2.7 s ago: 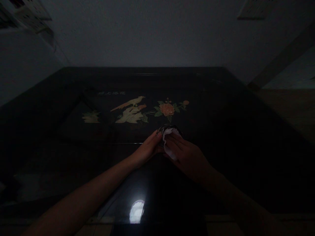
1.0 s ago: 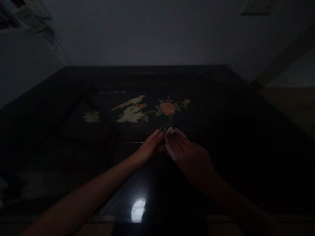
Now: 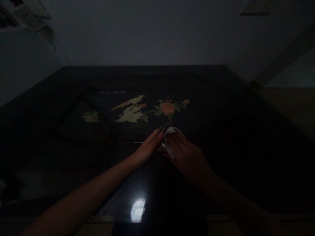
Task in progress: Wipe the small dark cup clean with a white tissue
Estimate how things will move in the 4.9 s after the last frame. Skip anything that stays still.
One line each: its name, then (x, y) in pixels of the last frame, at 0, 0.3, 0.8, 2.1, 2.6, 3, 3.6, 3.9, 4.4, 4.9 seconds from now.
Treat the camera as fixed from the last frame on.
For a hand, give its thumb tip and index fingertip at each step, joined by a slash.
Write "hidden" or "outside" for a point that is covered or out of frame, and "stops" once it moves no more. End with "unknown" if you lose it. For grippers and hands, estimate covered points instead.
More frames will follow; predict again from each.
small dark glass cup: (169, 135) (169, 135) (169, 136) (168, 135) (169, 135) (169, 135) (168, 135) (168, 135) (167, 133) (162, 130)
white tissue: (170, 140) (171, 141) (170, 142) (171, 141) (171, 140) (172, 141) (171, 139) (171, 139) (172, 138) (203, 123)
left hand: (163, 134)/(169, 129) (163, 133)/(169, 130) (163, 132)/(169, 129) (163, 133)/(169, 128) (164, 133)/(169, 128) (164, 133)/(169, 128) (165, 133)/(169, 128) (165, 134)/(169, 128) (163, 133)/(167, 127) (160, 129)/(164, 121)
right hand: (166, 151)/(163, 136) (170, 148)/(164, 136) (165, 153)/(161, 142) (165, 154)/(161, 140) (169, 148)/(165, 134) (170, 149)/(163, 140) (164, 153)/(161, 137) (165, 150)/(164, 134) (174, 146)/(163, 139) (211, 121)/(201, 119)

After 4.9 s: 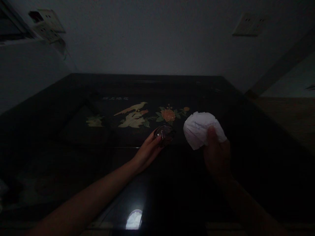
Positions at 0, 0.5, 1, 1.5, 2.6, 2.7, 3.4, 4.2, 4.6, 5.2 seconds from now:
small dark glass cup: (164, 136) (167, 143) (169, 145) (169, 148) stops
white tissue: (202, 130) (178, 137) (180, 141) (177, 144) (180, 142) (180, 138) (172, 143) (173, 140) (180, 141) (178, 143)
left hand: (162, 135)/(165, 127) (170, 147)/(170, 131) (172, 150)/(172, 135) (176, 161)/(175, 138) (176, 158)/(173, 139) stops
right hand: (210, 128)/(200, 126) (177, 151)/(169, 133) (191, 138)/(174, 138) (179, 147)/(171, 134) (183, 140)/(172, 134) (183, 136)/(173, 134) (177, 148)/(167, 138) (179, 147)/(169, 137) (183, 138)/(173, 133) (185, 142)/(173, 134)

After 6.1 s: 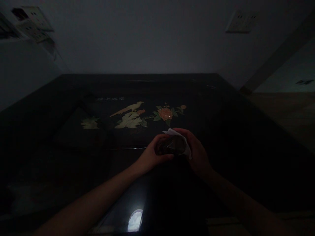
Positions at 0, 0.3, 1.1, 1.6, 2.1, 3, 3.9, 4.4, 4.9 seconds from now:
white tissue: (181, 138) (169, 142) (173, 140) (175, 134) (179, 139) (176, 136) (176, 133) (168, 139) (176, 134)
right hand: (187, 133)/(174, 132) (177, 147)/(168, 137) (178, 145)/(168, 135) (182, 133)/(171, 132) (184, 137)/(173, 131) (181, 137)/(171, 132) (182, 135)/(171, 132) (174, 147)/(165, 137) (184, 133)/(171, 131)

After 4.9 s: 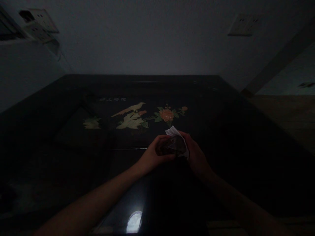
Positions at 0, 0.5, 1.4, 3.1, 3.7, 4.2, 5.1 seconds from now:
white tissue: (178, 136) (171, 141) (168, 144) hidden (176, 142) (184, 138) (182, 143)
left hand: (176, 158)/(172, 139) (175, 158)/(170, 139) (174, 159)/(169, 138) (172, 150)/(166, 135) (172, 148)/(169, 138) (168, 147)/(175, 141) (170, 148)/(171, 139)
right hand: (186, 135)/(173, 132) (177, 148)/(167, 137) (173, 153)/(163, 142) unknown

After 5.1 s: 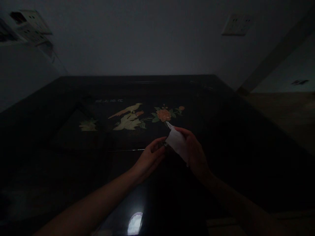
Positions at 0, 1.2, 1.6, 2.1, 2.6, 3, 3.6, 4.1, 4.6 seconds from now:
white tissue: (178, 143) (174, 143) (177, 140) (178, 138) (173, 142) (177, 136) (172, 143) (177, 139) (170, 143)
left hand: (166, 148)/(167, 139) (171, 154)/(167, 138) (172, 154)/(169, 139) (171, 153)/(167, 138) (172, 155)/(168, 139) (172, 154)/(169, 139) (172, 156)/(168, 139) (171, 152)/(168, 139) (173, 157)/(168, 140)
right hand: (186, 137)/(175, 130) (178, 143)/(172, 132) (178, 138)/(171, 132) (183, 136)/(171, 132) (177, 141)/(169, 136) (181, 134)/(171, 135) (177, 142)/(168, 138) (180, 135)/(170, 134) (172, 147)/(166, 139)

